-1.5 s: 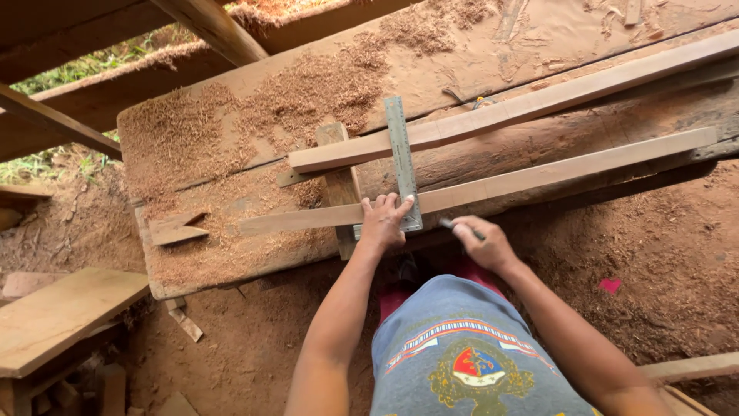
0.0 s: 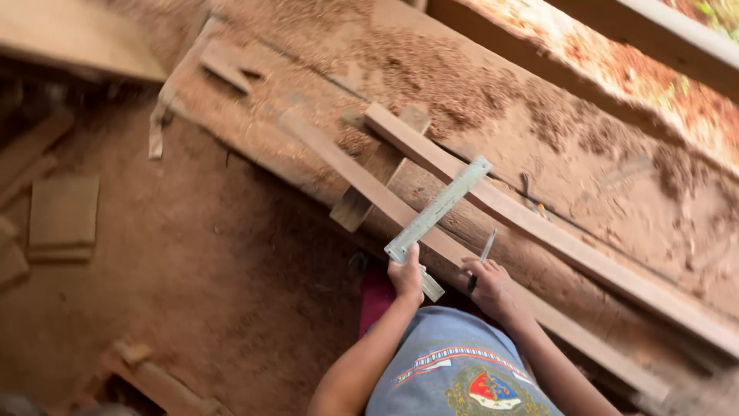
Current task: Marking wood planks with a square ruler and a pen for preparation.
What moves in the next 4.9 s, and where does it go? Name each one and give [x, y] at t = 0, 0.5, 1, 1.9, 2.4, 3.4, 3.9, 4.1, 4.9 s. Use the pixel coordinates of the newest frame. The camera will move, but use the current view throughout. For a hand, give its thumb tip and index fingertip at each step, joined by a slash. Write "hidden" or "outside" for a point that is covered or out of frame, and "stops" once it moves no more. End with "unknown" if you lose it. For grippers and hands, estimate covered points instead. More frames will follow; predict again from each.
metal try square: [430, 216] [436, 210] [452, 176] [439, 150] [439, 147] [440, 153] [442, 155] [444, 155] [443, 162]
pen with black cap: [483, 257] [502, 265] [504, 217] [515, 113] [545, 101] [539, 67] [437, 134] [429, 142] [439, 148]
curved wooden plank: [531, 225] [531, 225] [531, 225] [527, 149] [544, 128] [493, 136] stops
left hand: [413, 245]/[412, 244] [429, 238]/[423, 238] [448, 203]/[440, 207] [436, 181]/[430, 184] [436, 176]/[429, 181] [439, 182]/[432, 189] stops
right hand: [460, 277]/[463, 267] [497, 296]/[489, 284] [495, 231]/[490, 224] [495, 138]/[497, 117] [521, 142]/[537, 113] [520, 66]/[520, 56] [436, 138]/[423, 128] [426, 152]/[415, 140] [431, 157]/[428, 153]

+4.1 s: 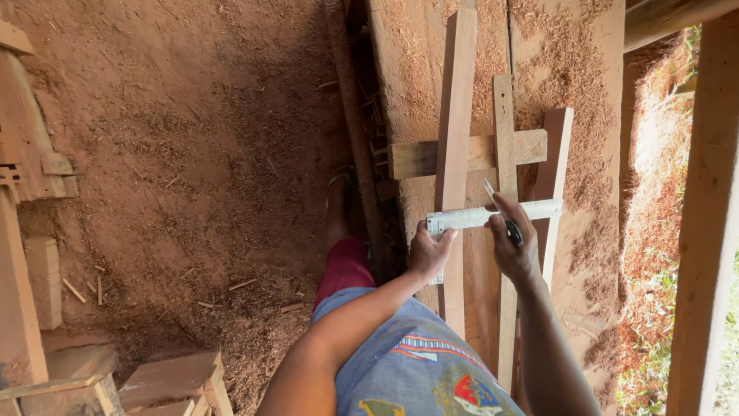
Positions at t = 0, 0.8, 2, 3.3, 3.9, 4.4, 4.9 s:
metal try square: [478, 217] [471, 220] [472, 213] [290, 156] [323, 200] [447, 237] [534, 257]
pen with black cap: [502, 211] [492, 217] [507, 205] [432, 316] [451, 293] [430, 320] [465, 321]
curved wooden plank: [451, 266] [451, 266] [451, 266] [433, 289] [439, 277] [466, 291] [466, 291]
left hand: [454, 232]/[439, 225] [454, 232]/[437, 226] [452, 227]/[433, 222] [312, 190]/[317, 205] [341, 231]/[337, 243] [411, 288]/[411, 278] [444, 299]/[446, 263]
right hand: [492, 215]/[495, 195] [479, 214]/[478, 207] [491, 198]/[493, 200] [422, 322]/[443, 306] [440, 305]/[446, 289] [437, 313]/[435, 295] [500, 316]/[494, 315]

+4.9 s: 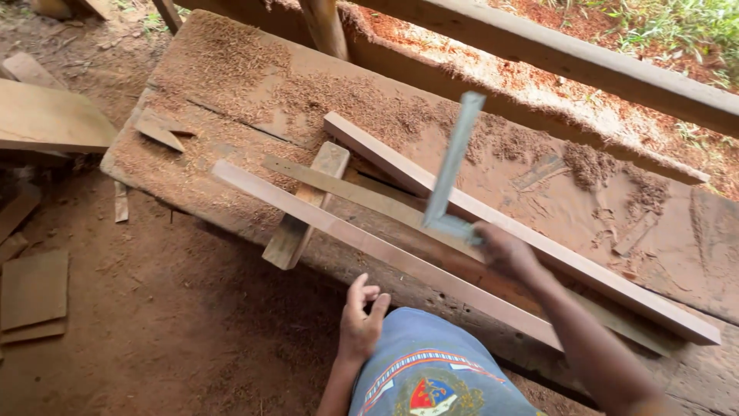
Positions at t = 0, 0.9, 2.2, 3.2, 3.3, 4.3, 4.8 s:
metal try square: [448, 177] [533, 160] stops
pen with black cap: [448, 278] [501, 224] [450, 227] [444, 223] [443, 226] [433, 237] [432, 241]
curved wooden plank: [514, 235] [516, 225] [438, 239] [428, 241] [427, 243] [419, 241] [414, 241]
left hand: [385, 296]/[366, 275] [381, 286]/[370, 276] [381, 246]/[379, 251] [377, 256]/[378, 247] [376, 256]/[379, 247] [369, 236]/[375, 236] [382, 247]/[383, 245]
right hand: [479, 237]/[478, 241] [493, 239]/[507, 214] [442, 231]/[454, 245] [434, 225]/[444, 243] [433, 228]/[443, 249] [430, 242]/[425, 231] [424, 245]/[422, 234]

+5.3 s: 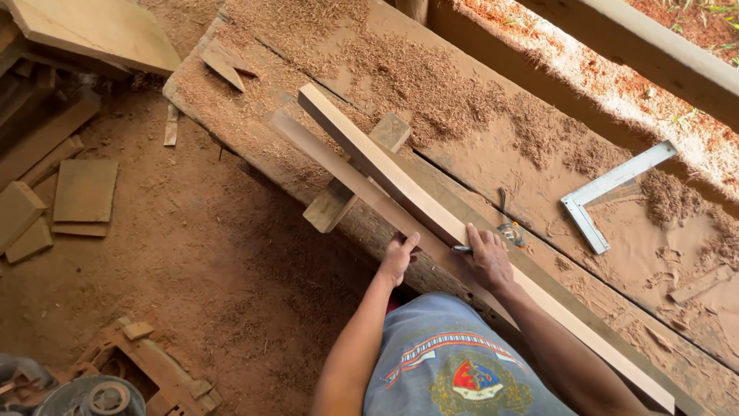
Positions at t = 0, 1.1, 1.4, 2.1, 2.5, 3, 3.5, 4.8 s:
pen with black cap: [461, 248] [479, 264] [481, 260] [490, 256] [487, 261] [510, 265] [532, 258] [476, 241]
curved wooden plank: [436, 248] [416, 262] [421, 254] [424, 259] [419, 258] [438, 239] [433, 242] [436, 247]
curved wooden plank: [468, 243] [448, 246] [445, 236] [457, 238] [455, 241] [460, 232] [477, 216] [453, 223]
left hand: [416, 235]/[415, 230] [367, 245]/[389, 239] [371, 238]/[394, 227] [367, 241]/[393, 224] [364, 241]/[390, 224] [422, 219]/[432, 230] [386, 226]/[403, 214] [385, 218]/[398, 216]
right hand: [462, 255]/[469, 224] [470, 269]/[471, 255] [474, 271]/[482, 247] [479, 271]/[485, 249] [474, 278]/[485, 250] [492, 286]/[500, 251] [512, 279]/[521, 249] [465, 253]/[469, 223]

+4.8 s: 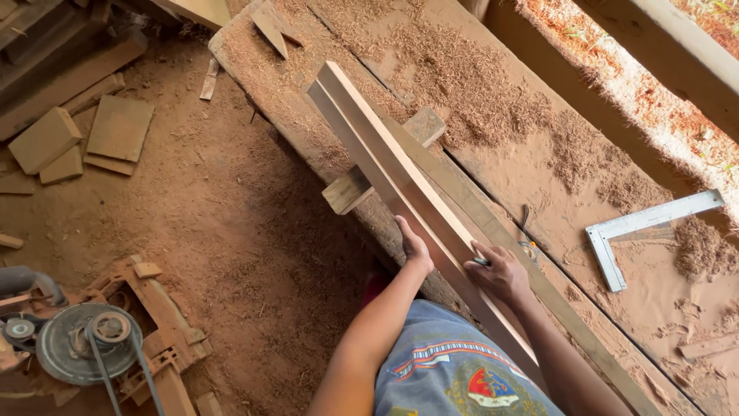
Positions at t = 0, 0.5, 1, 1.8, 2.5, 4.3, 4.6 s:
pen with black cap: [480, 261] [481, 257] [525, 295] [462, 292] outside [517, 301] [538, 323]
curved wooden plank: [441, 257] [436, 255] [446, 257] [450, 285] [444, 260] [446, 253] [446, 253]
curved wooden plank: [460, 239] [457, 241] [477, 243] [471, 248] stops
left hand: [395, 218]/[411, 217] [391, 221]/[405, 227] [400, 216]/[408, 221] [384, 214]/[410, 217] [410, 198]/[424, 205] unknown
right hand: [467, 271]/[478, 242] [467, 263]/[482, 249] [505, 296]/[515, 282] [448, 292]/[465, 280] [519, 402]/[522, 411] [501, 290]/[507, 286] [525, 310]/[534, 306]

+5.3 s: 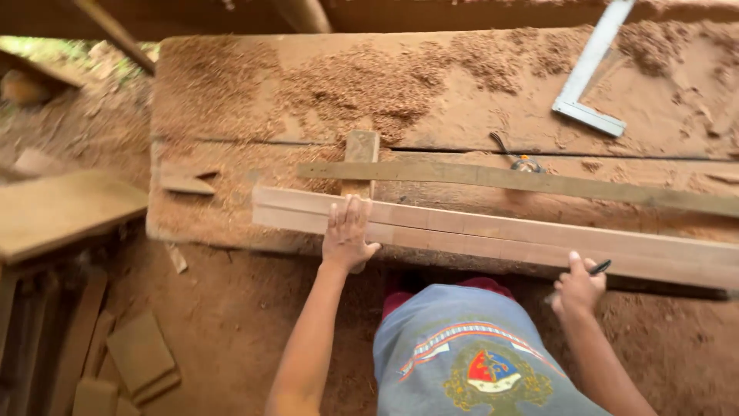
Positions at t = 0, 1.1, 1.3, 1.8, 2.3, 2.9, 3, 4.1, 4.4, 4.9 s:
pen with black cap: [583, 277] [488, 265] [486, 268] [489, 267] [488, 266] [520, 315] [518, 316] [511, 255] [510, 257] [506, 259]
curved wooden plank: [497, 247] [481, 241] [480, 245] [486, 242] [482, 232] [469, 229] [467, 229] [482, 230] stops
curved wooden plank: [497, 228] [488, 213] [488, 213] [488, 213] [486, 212] [471, 210] [469, 209] [483, 210] stops
left hand: [377, 246]/[367, 202] [370, 233]/[376, 219] [370, 232]/[373, 223] [380, 241]/[373, 220] [368, 199]/[352, 177] [386, 218]/[379, 191] [388, 217]/[381, 191] [368, 224]/[376, 199] [366, 220]/[377, 197] [363, 225]/[369, 202]
right hand: [569, 252]/[575, 255] [513, 236]/[513, 240] [510, 241]/[508, 242] [511, 237]/[510, 241] [508, 227]/[505, 236] [521, 292]/[518, 293] [517, 294]/[515, 294] [524, 227]/[512, 237] [523, 228]/[512, 238] [526, 235]/[511, 238]

